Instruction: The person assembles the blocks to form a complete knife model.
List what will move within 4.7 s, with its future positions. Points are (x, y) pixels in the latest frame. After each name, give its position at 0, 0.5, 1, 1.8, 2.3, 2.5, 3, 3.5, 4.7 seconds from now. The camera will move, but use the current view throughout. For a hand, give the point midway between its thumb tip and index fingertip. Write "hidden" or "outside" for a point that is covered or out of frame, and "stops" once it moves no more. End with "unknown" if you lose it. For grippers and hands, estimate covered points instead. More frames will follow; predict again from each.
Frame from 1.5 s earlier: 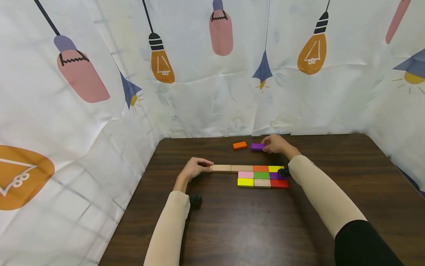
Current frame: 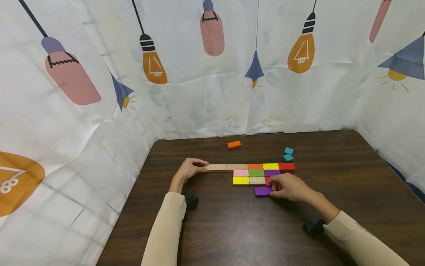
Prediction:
purple rectangular block: (263, 191) (260, 192) (251, 189) (241, 189) stops
right hand: (264, 193) (260, 193) (250, 192) (240, 191) (240, 191) (239, 191) (238, 175) (236, 151) (235, 151)

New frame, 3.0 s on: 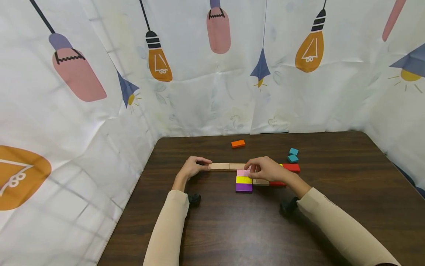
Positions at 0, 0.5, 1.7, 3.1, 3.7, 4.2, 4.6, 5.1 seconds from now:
orange rectangular block: (238, 143) (238, 143) (241, 149) (266, 172) (269, 189) (267, 190) (266, 190) (263, 189)
right hand: (241, 175) (240, 150) (239, 150) (266, 176) (269, 192) (268, 192) (264, 192) (262, 191)

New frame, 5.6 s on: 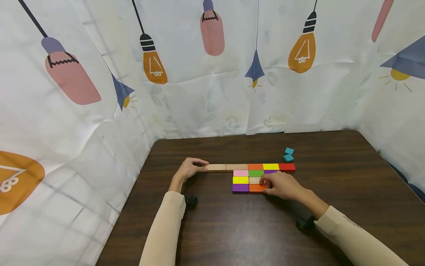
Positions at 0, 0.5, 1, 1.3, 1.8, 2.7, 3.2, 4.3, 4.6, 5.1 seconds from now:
small teal square block: (288, 157) (288, 157) (288, 157) (288, 157) (288, 157) (293, 155) (301, 165) (292, 176) (292, 176) (287, 174)
right hand: (257, 191) (256, 191) (259, 187) (272, 168) (286, 158) (290, 156) (298, 167) (290, 177) (290, 178) (286, 176)

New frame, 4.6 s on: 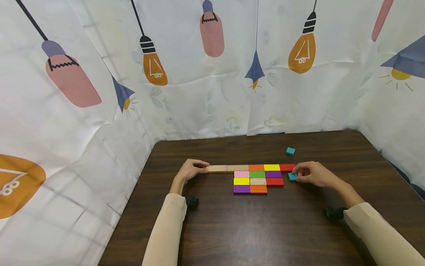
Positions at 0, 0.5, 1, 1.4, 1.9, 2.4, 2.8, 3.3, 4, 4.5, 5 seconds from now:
small teal square block: (290, 151) (290, 151) (290, 151) (290, 151) (290, 151) (290, 151) (291, 151) (291, 151) (292, 158) (289, 178) (284, 190)
right hand: (291, 179) (287, 177) (284, 177) (284, 176) (287, 168) (290, 152) (288, 152) (288, 153) (289, 160) (287, 181) (280, 193)

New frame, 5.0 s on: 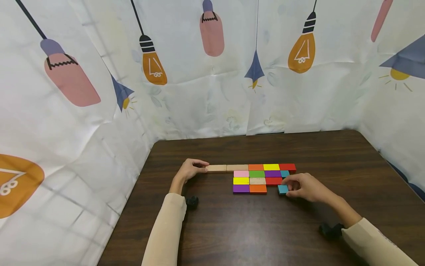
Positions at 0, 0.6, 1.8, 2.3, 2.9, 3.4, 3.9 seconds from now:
small teal square block: (284, 189) (277, 190) (273, 189) stops
right hand: (279, 193) (274, 193) (271, 191) (269, 192) (268, 192) (269, 190) (281, 175)

